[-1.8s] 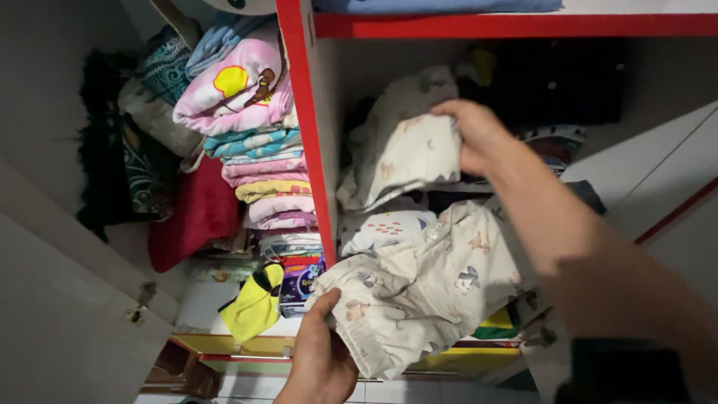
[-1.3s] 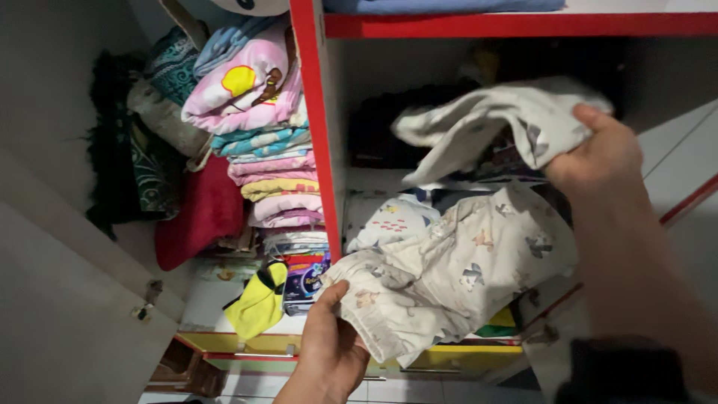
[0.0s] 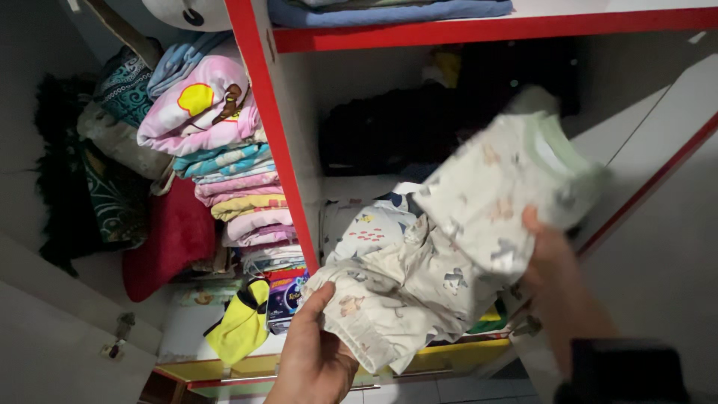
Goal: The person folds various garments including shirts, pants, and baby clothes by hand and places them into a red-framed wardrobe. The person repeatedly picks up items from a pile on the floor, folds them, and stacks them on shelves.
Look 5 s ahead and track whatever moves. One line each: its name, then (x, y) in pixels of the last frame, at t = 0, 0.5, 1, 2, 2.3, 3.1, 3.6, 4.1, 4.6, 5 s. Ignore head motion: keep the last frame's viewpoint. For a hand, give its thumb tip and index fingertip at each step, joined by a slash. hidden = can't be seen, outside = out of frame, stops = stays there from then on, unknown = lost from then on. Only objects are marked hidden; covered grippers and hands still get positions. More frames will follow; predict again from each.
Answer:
cream animal-print baby shirt: (510, 189) (519, 213) (512, 204) (570, 216) (579, 215) hidden hidden hidden hidden hidden
cream animal-print baby pants: (398, 294) (445, 272) (456, 276) (509, 233) (487, 229) (566, 186) (432, 168) (376, 236) (374, 218) (433, 226)
white baby garment with colorful print: (368, 231) (368, 231) (368, 231) (368, 231) (368, 231) (380, 178) (378, 250) (378, 292) (393, 269) hidden
left hand: (328, 288)/(350, 278) (388, 251)/(405, 245) (386, 252)/(405, 246) (521, 185)/(486, 180) (406, 217)/(400, 208) (352, 196)/(366, 177) (357, 263)/(364, 254) (320, 266)/(348, 252) (358, 226)/(350, 228) (402, 241)/(390, 226)
right hand: (524, 204)/(496, 198) (485, 266)/(486, 240) (535, 201)/(552, 180) (557, 247)/(513, 240) (514, 234)/(492, 225) (619, 193)/(600, 169) (476, 148)/(446, 148) (393, 217)/(382, 226) (417, 193)/(403, 201) (521, 214)/(450, 224)

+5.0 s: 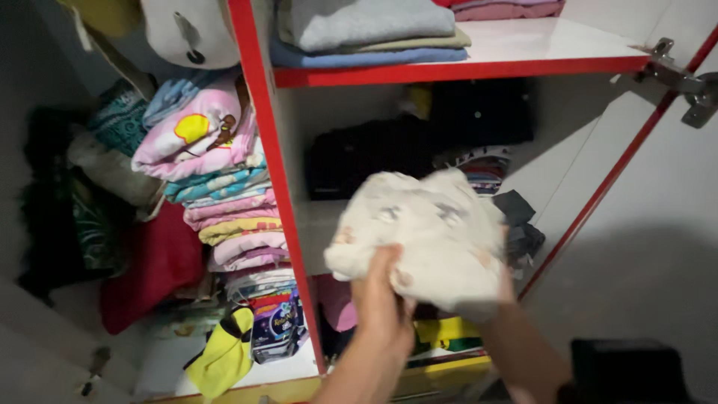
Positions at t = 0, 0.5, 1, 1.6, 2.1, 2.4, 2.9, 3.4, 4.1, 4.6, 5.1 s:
cream animal-print baby pants: (421, 238) (485, 278) (466, 323) (487, 298) (532, 299) (533, 309) (526, 305) (513, 306) (505, 285) (472, 252) (509, 283)
white baby garment with colorful print: hidden hidden hidden hidden (506, 340) (509, 340) (486, 301) (472, 295) (472, 286) (472, 278) hidden
left hand: (395, 249)/(382, 238) (384, 281)/(416, 265) (412, 309)/(413, 283) (457, 291)/(423, 244) (394, 222)/(395, 220) (380, 181)/(388, 190) (370, 148)/(370, 150) (333, 167)/(333, 170) (348, 167)/(346, 171) (411, 211)/(451, 240) (414, 244)/(482, 266)
right hand: (496, 225)/(434, 238) (574, 263)/(497, 253) (505, 292)/(460, 304) (540, 300)/(504, 309) (594, 300)/(558, 303) (596, 302)/(558, 304) (590, 288)/(555, 288) (571, 283)/(541, 286) (575, 256)/(541, 266) (532, 236)/(499, 237) (603, 308)/(584, 259)

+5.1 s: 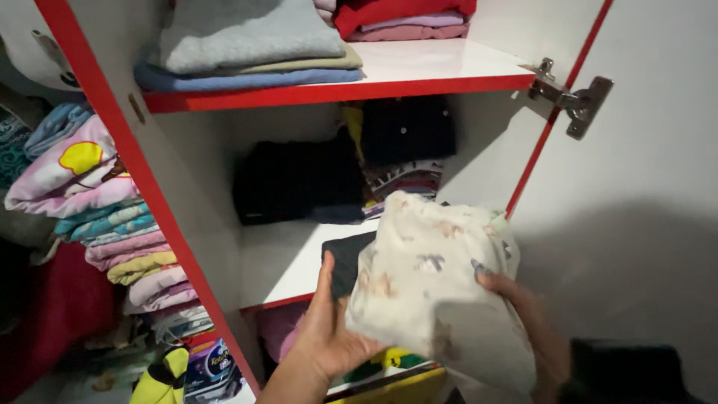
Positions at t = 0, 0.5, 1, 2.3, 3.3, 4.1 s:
cream animal-print baby pants: (438, 286) (482, 170) outside (480, 70) stops
left hand: (323, 256)/(394, 273) (417, 159)/(402, 105) outside (303, 220)/(303, 223) (301, 194)/(311, 196) (294, 198)/(296, 198)
right hand: (482, 305)/(474, 258) (550, 159)/(506, 154) outside (346, 204)/(341, 215) (366, 184)/(363, 191) (355, 175)/(354, 172)

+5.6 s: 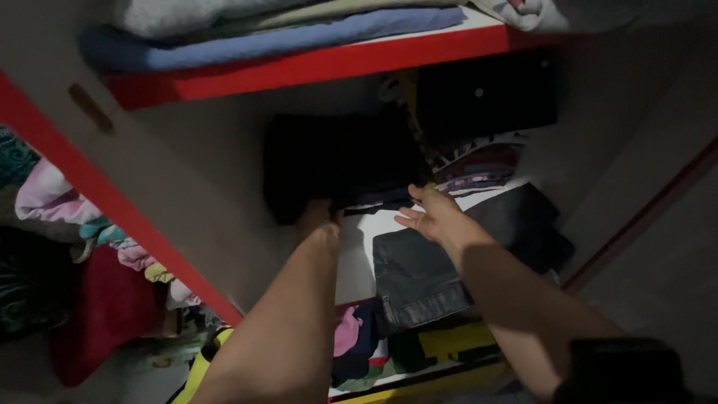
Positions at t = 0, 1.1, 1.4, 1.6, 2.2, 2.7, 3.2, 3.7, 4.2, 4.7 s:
dark gray folded jeans: (454, 258) (454, 258) (454, 258) (471, 262) (478, 314) (484, 335) (478, 329) (468, 353) (496, 357) (519, 351)
stack of folded black and navy clothes: (370, 174) (355, 185) (367, 200) (371, 208) (371, 208) (371, 208) (371, 208) (371, 208) (371, 208) (371, 195)
left hand: (318, 199)/(321, 197) (306, 186)/(305, 200) (328, 222)/(305, 242) (397, 243)/(348, 249) (437, 346)/(412, 307) (440, 344)/(410, 308) (435, 340)/(445, 351) (421, 320)/(437, 330) (345, 261)/(370, 276) (311, 188)/(330, 193)
right hand: (411, 188)/(418, 188) (403, 185)/(399, 198) (461, 209)/(458, 202) (518, 242)/(518, 252) (492, 290)/(508, 296) (518, 275)/(497, 269) (549, 331)/(512, 311) (561, 360)/(530, 344) (565, 308)/(536, 295) (556, 274)/(527, 264)

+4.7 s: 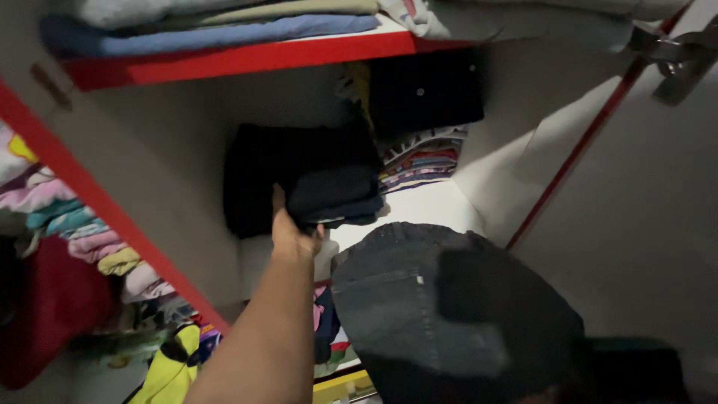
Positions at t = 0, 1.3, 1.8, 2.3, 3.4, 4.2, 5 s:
dark gray folded jeans: (454, 314) (452, 217) (332, 141) (315, 143) (310, 144) (306, 133) (315, 140)
stack of folded black and navy clothes: (328, 189) (294, 204) (294, 204) (294, 204) (294, 204) (294, 204) (323, 201)
left hand: (272, 185)/(293, 192) (327, 185)/(388, 199) (240, 131)/(222, 119) (236, 140)/(204, 101) (264, 156)/(255, 153) (263, 162)/(254, 161) (281, 186)/(271, 154)
right hand: (486, 249)/(466, 244) (478, 171)/(455, 167) (373, 92)/(355, 99) (353, 135)/(345, 128) (372, 183)/(369, 195) (331, 136)/(331, 142) (369, 167)/(376, 174)

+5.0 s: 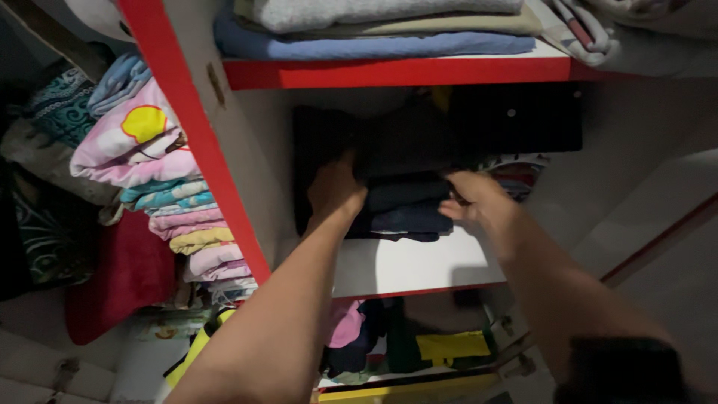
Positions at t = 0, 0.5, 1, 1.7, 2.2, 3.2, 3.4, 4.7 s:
dark gray folded jeans: (398, 137) (408, 129) (402, 122) (399, 128) (423, 168) (413, 139) stops
stack of folded black and navy clothes: (402, 204) (407, 203) (402, 203) (440, 219) (557, 273) (518, 318) (509, 314) (414, 224)
left hand: (360, 181)/(354, 146) (386, 149)/(381, 132) (380, 143)/(373, 126) (370, 144)/(364, 123) (397, 239)/(410, 186) (406, 274)/(430, 273) (392, 263)/(402, 240) (348, 216)/(354, 225)
right hand: (443, 172)/(446, 180) (421, 158)/(421, 146) (407, 143)/(407, 149) (494, 258)/(484, 214) (658, 331)/(641, 279) (581, 302)/(583, 314) (570, 302)/(573, 310) (444, 200)/(450, 194)

